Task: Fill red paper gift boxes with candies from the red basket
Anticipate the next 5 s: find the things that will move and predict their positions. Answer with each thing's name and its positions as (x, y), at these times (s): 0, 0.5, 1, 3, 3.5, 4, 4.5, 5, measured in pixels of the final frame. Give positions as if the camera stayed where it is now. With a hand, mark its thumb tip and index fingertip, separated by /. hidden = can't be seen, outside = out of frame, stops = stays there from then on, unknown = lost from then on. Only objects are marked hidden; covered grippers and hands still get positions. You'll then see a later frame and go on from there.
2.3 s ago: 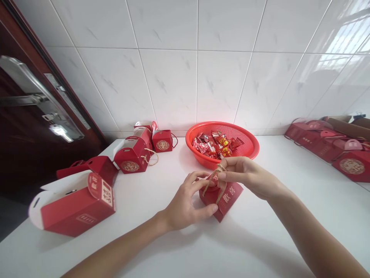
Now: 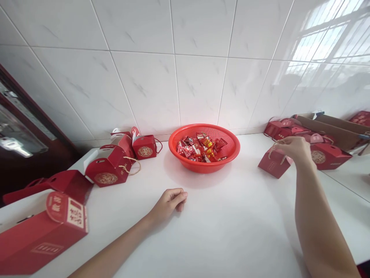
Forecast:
red gift box with tan rope handles: (275, 161) (289, 155) stops
red gift box with white interior: (39, 233) (39, 233) (39, 233) (71, 226) (184, 195) (197, 197) stops
left hand: (188, 192)/(181, 205) (191, 193)/(183, 206) (192, 196)/(185, 207) (73, 195)/(69, 201) (177, 170)/(175, 177) (188, 153)/(183, 162) (195, 156)/(190, 150) (213, 139)/(210, 151)
right hand: (275, 145)/(276, 145) (251, 154)/(256, 155) (252, 158)/(263, 157) (200, 165)/(199, 166) (205, 167)/(199, 160) (213, 152)/(210, 156) (211, 155)/(215, 161) (211, 143)/(211, 139)

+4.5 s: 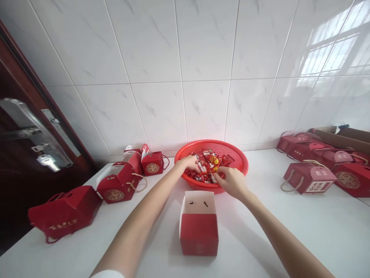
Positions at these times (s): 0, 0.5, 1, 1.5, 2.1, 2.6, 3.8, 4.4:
left hand: (200, 173)/(196, 167) (218, 157)/(215, 169) (219, 163)/(215, 172) (215, 158)/(215, 163) (215, 162)/(215, 165) (217, 166)/(213, 171) (218, 171)/(213, 175) (212, 164)/(208, 171)
right hand: (217, 173)/(221, 181) (215, 161)/(216, 156) (215, 162)/(226, 167) (213, 165)/(214, 167) (213, 166)/(211, 167) (212, 165)/(219, 174) (219, 158)/(221, 172) (220, 157)/(223, 171)

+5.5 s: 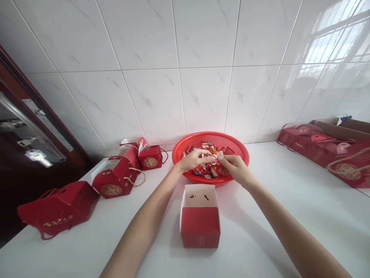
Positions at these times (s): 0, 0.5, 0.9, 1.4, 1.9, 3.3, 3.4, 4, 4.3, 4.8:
red and white candy packet: (217, 156) (220, 157) (226, 155) (225, 152) (226, 150) (223, 154) stops
left hand: (219, 160)/(214, 163) (217, 156)/(215, 160) (204, 157)/(202, 161) (208, 164)/(202, 163) (219, 150)/(216, 151) (206, 146)/(204, 153) (205, 149)/(202, 153) (200, 158)/(205, 158) (197, 160)/(203, 160) (205, 163)/(201, 163)
right hand: (217, 155)/(222, 168) (212, 160)/(216, 163) (219, 157)/(224, 159) (220, 153)/(220, 154) (220, 150)/(217, 149) (217, 155)/(215, 153) stops

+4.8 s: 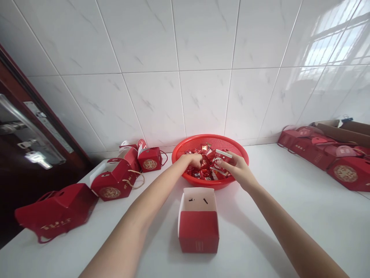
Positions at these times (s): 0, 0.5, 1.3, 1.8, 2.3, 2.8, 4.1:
red and white candy packet: (221, 158) (229, 152) stops
small orange-red candy: hidden (204, 150) (219, 153) (220, 153) (219, 152) (220, 154) (223, 157)
left hand: (205, 165)/(201, 165) (209, 145)/(205, 147) (220, 150)/(218, 148) (222, 150)/(217, 150) (215, 150)/(215, 148) (218, 160)/(219, 153) (222, 158)/(221, 152)
right hand: (215, 159)/(214, 156) (221, 153)/(220, 151) (222, 151)/(220, 153) (221, 154)/(219, 153) (221, 156)/(219, 152) (222, 155)/(219, 153) (220, 157)/(219, 153)

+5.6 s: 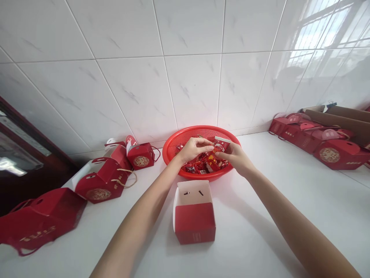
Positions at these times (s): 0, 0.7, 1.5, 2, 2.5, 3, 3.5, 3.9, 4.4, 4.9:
left hand: (217, 148)/(214, 148) (217, 149)/(215, 148) (218, 149)/(214, 149) (199, 163)/(200, 163) (202, 168)/(203, 158) (201, 168)/(201, 165) (198, 142)/(195, 146) (197, 143)/(193, 148) (198, 174)/(199, 170) (202, 149)/(201, 149)

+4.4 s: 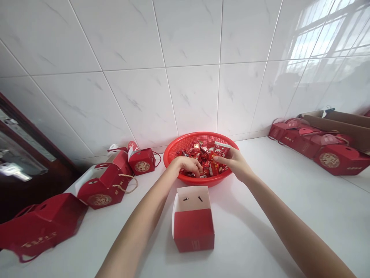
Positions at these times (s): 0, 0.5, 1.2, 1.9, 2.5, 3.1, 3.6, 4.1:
red gift box with white interior: (193, 220) (193, 220) (193, 220) (193, 220) (193, 220) (195, 220) (194, 225) (195, 228)
red and white candy packet: (221, 149) (222, 149) (225, 147) (215, 152) (219, 165) (205, 228) outside outside
small orange-red candy: (213, 159) (213, 159) (216, 154) (208, 160) (214, 180) (214, 235) hidden hidden
dark red wrapped candy: hidden (197, 152) (202, 149) (192, 157) (181, 177) (188, 196) (189, 203) (184, 230)
left hand: (198, 179)/(199, 175) (202, 154)/(201, 154) (206, 139)/(202, 146) (191, 142)/(186, 154) (179, 158)/(169, 174) (192, 175)/(177, 188) (194, 183)/(181, 198) (179, 214)/(176, 226)
right hand: (212, 155)/(211, 150) (211, 155)/(211, 149) (217, 153)/(213, 145) (207, 160)/(202, 151) (217, 186)/(200, 166) (214, 242)/(187, 238) outside outside

